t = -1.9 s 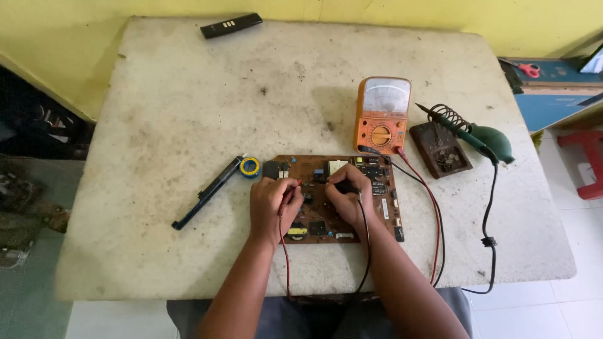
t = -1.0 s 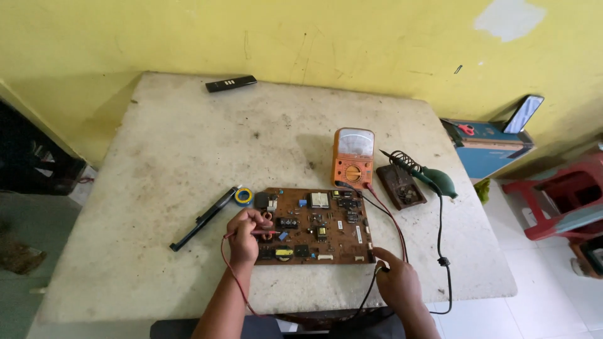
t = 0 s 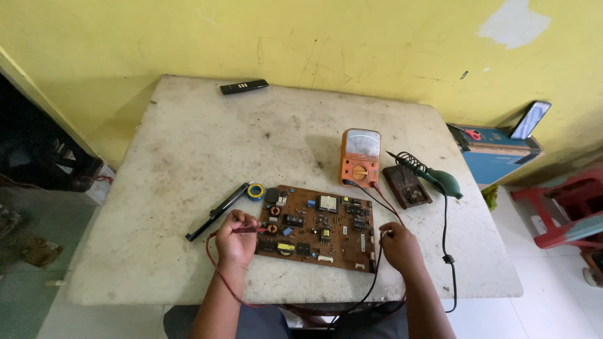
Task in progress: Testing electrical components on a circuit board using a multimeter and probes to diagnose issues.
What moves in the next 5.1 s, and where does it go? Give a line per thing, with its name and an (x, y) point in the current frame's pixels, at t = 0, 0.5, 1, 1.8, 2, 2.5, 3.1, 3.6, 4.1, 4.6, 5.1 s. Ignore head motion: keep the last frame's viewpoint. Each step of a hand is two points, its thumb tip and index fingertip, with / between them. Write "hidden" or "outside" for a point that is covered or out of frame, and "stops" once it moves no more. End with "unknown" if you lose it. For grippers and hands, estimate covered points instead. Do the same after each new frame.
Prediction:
brown circuit board: (316, 228) (317, 232) (324, 262) (339, 272) (338, 269) (316, 249) (308, 253) (303, 255) (317, 246) (321, 244) (327, 247)
red multimeter probe: (243, 230) (244, 229) (257, 305) (283, 311) (276, 286) (256, 249) (248, 262) (246, 221) (284, 204) (290, 203) (297, 202)
black multimeter probe: (386, 234) (365, 214) (384, 253) (400, 291) (396, 294) (369, 285) (377, 311) (383, 335) (382, 297) (395, 261) (410, 264)
blue and yellow solder spool: (255, 191) (255, 191) (284, 191) (296, 195) (305, 193) (311, 177) stops
left hand: (240, 223)/(240, 220) (239, 222)/(241, 219) (257, 277)/(265, 280) (310, 305)/(299, 315) (299, 283)/(285, 293) (278, 256)/(276, 245) (271, 262)/(272, 252) (266, 235)/(271, 233) (283, 216)/(286, 217) (297, 213)/(285, 215) (300, 204)/(303, 206)
right hand: (385, 237)/(379, 233) (364, 213)/(360, 202) (373, 252)/(377, 256) (384, 285)/(385, 300) (380, 291)/(383, 308) (358, 284)/(350, 289) outside (363, 336)/(356, 332) (370, 293)/(362, 284) (396, 264)/(390, 243) (402, 259)/(395, 252)

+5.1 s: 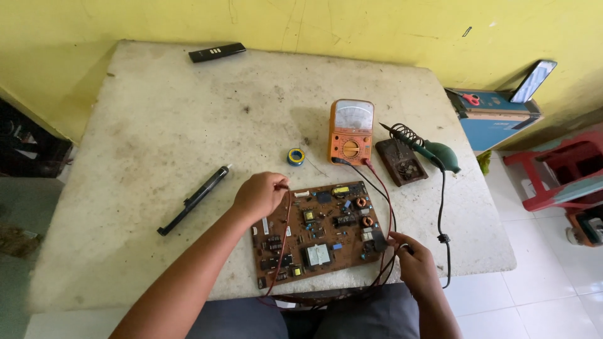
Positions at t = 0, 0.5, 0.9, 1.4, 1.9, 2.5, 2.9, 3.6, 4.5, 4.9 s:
red multimeter probe: (282, 186) (258, 293) (259, 304) (231, 281) (272, 256) (270, 261) stops
black multimeter probe: (404, 248) (395, 261) (395, 262) (408, 272) (369, 256) (366, 258) (368, 264) (362, 265) stops
left hand: (285, 189)/(288, 190) (266, 298)/(252, 271) (270, 284)/(259, 269) (229, 296)/(235, 263) (282, 263)/(276, 249) (281, 259)/(281, 252) (280, 256)/(280, 250) (285, 257)/(283, 250) stops
right hand: (396, 243)/(388, 235) (376, 258)/(386, 239) (378, 255)/(386, 238) (406, 252)/(396, 245) (406, 259)/(370, 255) (356, 260)/(364, 260) (360, 265)/(364, 266) (356, 264)/(358, 267) (351, 265)/(356, 269) (349, 265)/(354, 268)

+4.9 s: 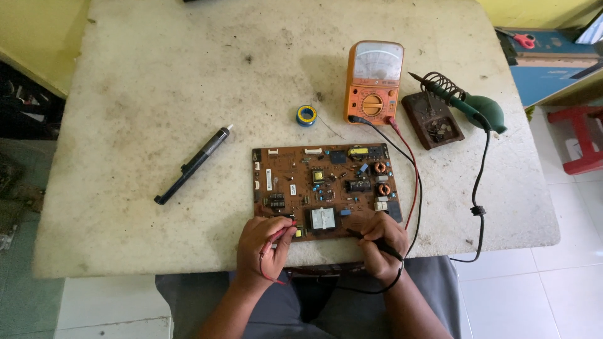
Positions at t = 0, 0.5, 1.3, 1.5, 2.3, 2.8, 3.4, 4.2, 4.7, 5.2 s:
red multimeter probe: (278, 234) (282, 236) (283, 236) (283, 236) (283, 235) (283, 237) (282, 249) stops
black multimeter probe: (376, 242) (377, 242) (377, 242) (377, 242) (377, 245) (369, 252) (369, 250) (368, 250) (393, 254) (413, 248)
left hand: (294, 230)/(292, 222) (297, 232)/(295, 224) (300, 234)/(298, 224) (301, 233)/(299, 224) (299, 232)/(298, 224) (299, 234)/(298, 224) (298, 244)/(297, 241) stops
right hand: (365, 239)/(371, 244) (366, 240)/(373, 243) (368, 240)/(372, 243) (367, 239)/(372, 244) (367, 242)/(372, 248) (358, 246)/(364, 252) (361, 247)/(364, 251) (361, 247)/(365, 251) (379, 251)/(389, 257) (405, 247)/(409, 251)

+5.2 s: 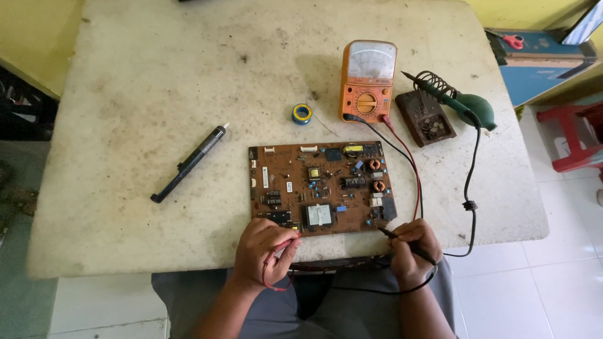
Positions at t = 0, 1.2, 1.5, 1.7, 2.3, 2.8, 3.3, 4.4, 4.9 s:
red multimeter probe: (283, 246) (345, 255) (352, 245) (352, 246) (344, 241) stops
black multimeter probe: (407, 243) (408, 244) (410, 244) (408, 244) (408, 244) (409, 245) (409, 244) (424, 240) (423, 240)
left hand: (297, 240)/(296, 238) (363, 249)/(359, 244) (373, 241)/(372, 229) (370, 239)/(370, 229) (360, 230)/(356, 226) stops
right hand: (399, 242)/(403, 246) (398, 242)/(403, 245) (398, 240)/(404, 244) (398, 241)/(404, 244) (399, 242)/(404, 245) (399, 241)/(403, 244) (399, 241)/(404, 244) (414, 238)/(419, 241) (414, 239)/(418, 242)

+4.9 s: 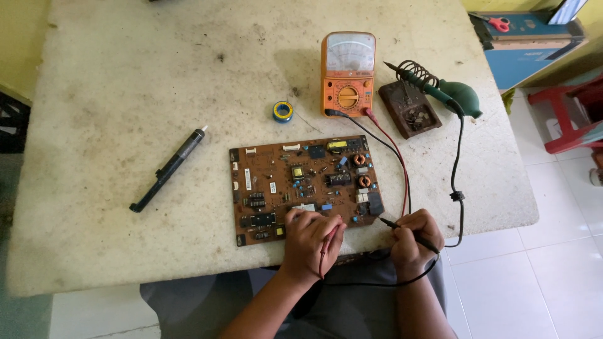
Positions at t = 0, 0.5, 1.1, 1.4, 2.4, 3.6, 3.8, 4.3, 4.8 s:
black multimeter probe: (410, 234) (411, 235) (410, 235) (410, 235) (409, 235) (376, 241) stops
right hand: (401, 233)/(405, 236) (401, 235)/(406, 238) (400, 233)/(405, 236) (401, 234)/(406, 237) (399, 234)/(404, 237) (372, 231)/(373, 239) stops

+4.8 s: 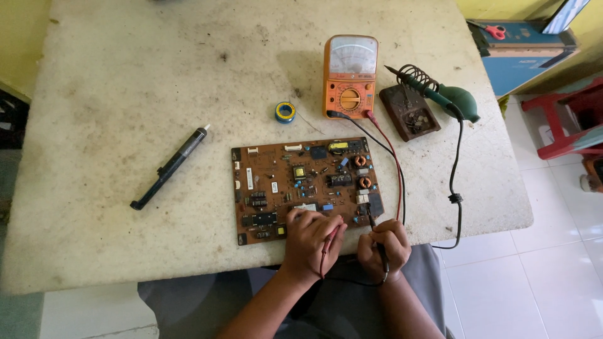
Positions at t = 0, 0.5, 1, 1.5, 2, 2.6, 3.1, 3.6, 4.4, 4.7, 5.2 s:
black multimeter probe: (379, 243) (377, 243) (376, 243) (378, 242) (383, 238) (384, 238) (377, 231) stops

